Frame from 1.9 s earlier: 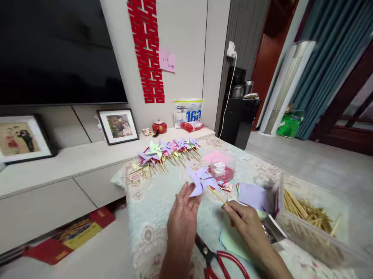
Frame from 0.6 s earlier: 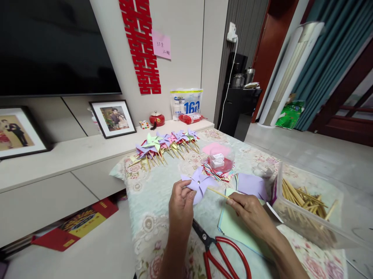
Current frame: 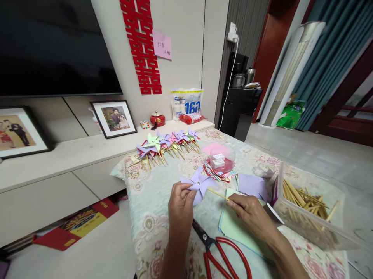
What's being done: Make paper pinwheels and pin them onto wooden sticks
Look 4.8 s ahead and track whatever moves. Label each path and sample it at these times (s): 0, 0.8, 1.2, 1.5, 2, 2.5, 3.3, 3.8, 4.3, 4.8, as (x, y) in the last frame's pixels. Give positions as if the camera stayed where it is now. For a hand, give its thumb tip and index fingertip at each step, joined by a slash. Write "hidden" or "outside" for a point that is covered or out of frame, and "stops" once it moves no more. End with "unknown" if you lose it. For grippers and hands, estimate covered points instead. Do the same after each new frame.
purple paper pinwheel on a wooden stick: (199, 184) (197, 185) (197, 185) (195, 186) (194, 186) (199, 177) (186, 179) (193, 173) (181, 135) (175, 135)
left hand: (195, 190)/(192, 187) (194, 190)/(192, 177) (200, 191)/(190, 176) (202, 192)/(189, 176) (199, 191)/(188, 176) (195, 188)/(168, 179) (207, 190)/(209, 194) (206, 189)/(208, 189) (213, 194)/(217, 186) (196, 183)/(208, 179)
right hand: (227, 200)/(237, 214) (226, 200)/(234, 214) (225, 199)/(233, 214) (224, 200)/(231, 214) (223, 201)/(229, 214) (225, 197)/(231, 210) (218, 203)/(216, 215) (213, 203)/(214, 213) (191, 158)/(192, 164) (179, 150)/(182, 150)

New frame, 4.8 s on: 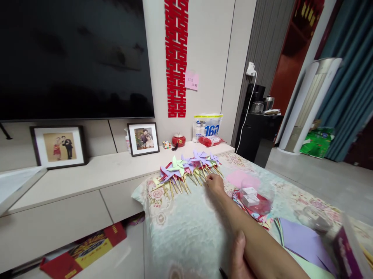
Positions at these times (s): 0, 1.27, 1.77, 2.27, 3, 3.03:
right hand: (204, 177)/(207, 177) (206, 179)/(204, 182) (196, 190)/(195, 193) outside unknown

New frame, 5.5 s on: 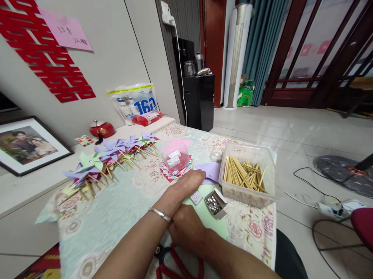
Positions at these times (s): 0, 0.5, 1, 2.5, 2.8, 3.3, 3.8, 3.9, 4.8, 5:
purple square paper sheet: (209, 171) (209, 172) (205, 168) (162, 180) (161, 182) (176, 184) (175, 189) (174, 190) (173, 198) (173, 198)
left hand: (200, 179)/(203, 183) (199, 177)/(202, 179) (191, 166)/(196, 166) (160, 190)/(156, 197) (158, 190)/(156, 192) (167, 195)/(168, 184) (174, 195)/(173, 186) (172, 194)/(172, 188) (175, 195)/(174, 192) (172, 195)/(171, 193)
right hand: (167, 220)/(163, 218) (168, 221)/(163, 217) (169, 225)/(165, 225) (180, 197)/(174, 192) (179, 195)/(172, 191) (190, 181)/(192, 170) (187, 186)/(191, 172) (187, 188)/(187, 176) (179, 194)/(178, 194) (180, 193)/(178, 194)

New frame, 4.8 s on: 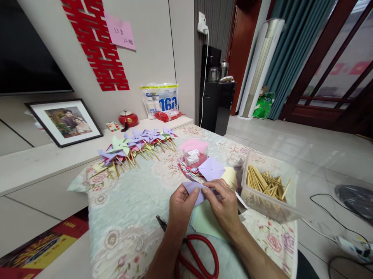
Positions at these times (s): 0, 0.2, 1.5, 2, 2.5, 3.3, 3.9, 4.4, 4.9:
purple square paper sheet: (196, 191) (196, 191) (194, 192) (193, 195) (192, 200) (197, 192) (199, 190) stops
left hand: (201, 188)/(198, 186) (198, 188)/(195, 186) (200, 189)/(198, 185) (195, 185)/(191, 183) (196, 188)/(193, 182) (187, 182)/(198, 180) (200, 188)/(197, 187) (199, 190)/(196, 197) (201, 189)/(196, 195)
right hand: (205, 188)/(203, 188) (205, 188)/(203, 188) (201, 191)/(200, 193) (199, 193)/(198, 193) (197, 196)/(192, 191) (204, 189)/(202, 186) (205, 187)/(204, 185) (205, 186)/(205, 186) (207, 186)/(208, 190)

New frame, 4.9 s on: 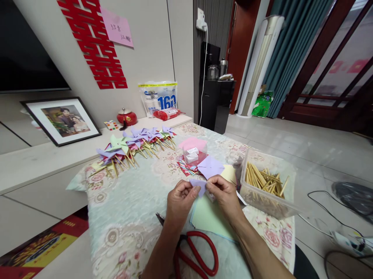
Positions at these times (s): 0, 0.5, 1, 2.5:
purple square paper sheet: (199, 186) (195, 194) (194, 186) (195, 187)
left hand: (200, 187)/(195, 192) (196, 188)/(201, 182) (195, 184)/(189, 177) (196, 186)/(193, 191)
right hand: (206, 183)/(208, 188) (203, 190)/(200, 191) (199, 188)/(202, 197) (202, 188)/(202, 195)

